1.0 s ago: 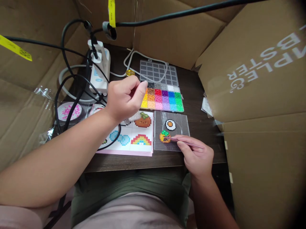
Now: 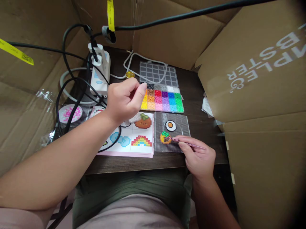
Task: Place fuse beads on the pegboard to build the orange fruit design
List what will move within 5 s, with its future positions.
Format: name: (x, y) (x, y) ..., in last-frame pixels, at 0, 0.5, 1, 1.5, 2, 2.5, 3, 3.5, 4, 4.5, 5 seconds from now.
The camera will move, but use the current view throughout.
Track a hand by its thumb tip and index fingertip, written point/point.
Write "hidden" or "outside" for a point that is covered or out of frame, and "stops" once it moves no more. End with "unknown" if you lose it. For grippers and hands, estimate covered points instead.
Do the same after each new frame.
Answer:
pink tweezers: (188, 143) (187, 143) (187, 143) (188, 143) (215, 124) (164, 89) (160, 92) (159, 91) (159, 92) (176, 83) (193, 130)
left hand: (148, 86)/(135, 99) (147, 86)/(136, 99) (148, 86)/(135, 99) (146, 87)/(136, 99) (144, 86)/(136, 98) (141, 86)/(136, 96) (142, 88)/(137, 98) (142, 87)/(136, 97) stops
right hand: (179, 141)/(176, 139) (179, 141)/(175, 140) (178, 141)/(174, 139) (179, 141)/(176, 138) (202, 122)/(201, 116) (156, 89)/(154, 88) (154, 92)/(152, 93) (152, 91)/(151, 93) (152, 91)/(151, 93) (167, 81)/(165, 83) (187, 129)/(184, 128)

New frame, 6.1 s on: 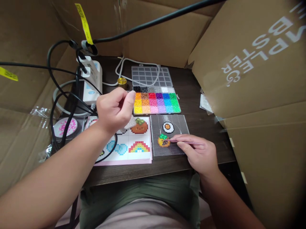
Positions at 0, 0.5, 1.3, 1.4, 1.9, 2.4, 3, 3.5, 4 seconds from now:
pink tweezers: (185, 141) (186, 142) (157, 92) (152, 94) (150, 96) (151, 100) stops
right hand: (178, 140)/(173, 141) (178, 141)/(174, 141) (149, 94)/(147, 94) (145, 95)/(143, 96) (143, 96)/(142, 98) (145, 100)/(144, 101) stops

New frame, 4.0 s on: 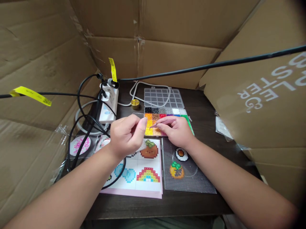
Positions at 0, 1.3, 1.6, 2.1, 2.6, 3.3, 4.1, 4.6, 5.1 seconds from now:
pink tweezers: (162, 123) (203, 180) (202, 181) (202, 181) (218, 176) (183, 124) (164, 115) (162, 118) (161, 119)
right hand: (156, 124)/(155, 124) (194, 177)/(190, 177) (193, 177)/(189, 177) (194, 177)/(190, 176) (206, 172)/(204, 168) (176, 123)/(172, 120) (157, 115)/(156, 116) (155, 119)/(155, 120) (154, 120)/(154, 121)

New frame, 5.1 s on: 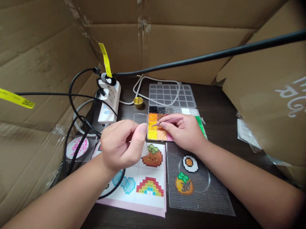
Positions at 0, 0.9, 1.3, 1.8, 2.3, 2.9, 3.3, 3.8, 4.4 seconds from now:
pink tweezers: (167, 122) (242, 167) (231, 209) (222, 205) stops
right hand: (159, 122)/(159, 123) (228, 163)/(223, 162) (214, 196)/(209, 201) (205, 194)/(199, 194) (204, 194)/(198, 193) stops

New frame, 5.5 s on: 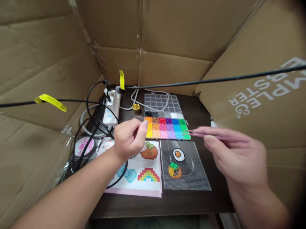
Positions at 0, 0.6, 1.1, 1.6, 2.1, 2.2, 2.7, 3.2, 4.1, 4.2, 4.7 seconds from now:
pink tweezers: (216, 135) (164, 124) (163, 124) (164, 123) (163, 124) (163, 124) (169, 120) (219, 139) (199, 175) stops
right hand: (196, 131)/(194, 127) (158, 124)/(156, 125) (158, 124)/(156, 125) (158, 124)/(157, 125) (158, 124)/(156, 125) (157, 124)/(156, 125) (162, 121)/(161, 122) (208, 137)/(206, 136) (190, 172)/(184, 171) stops

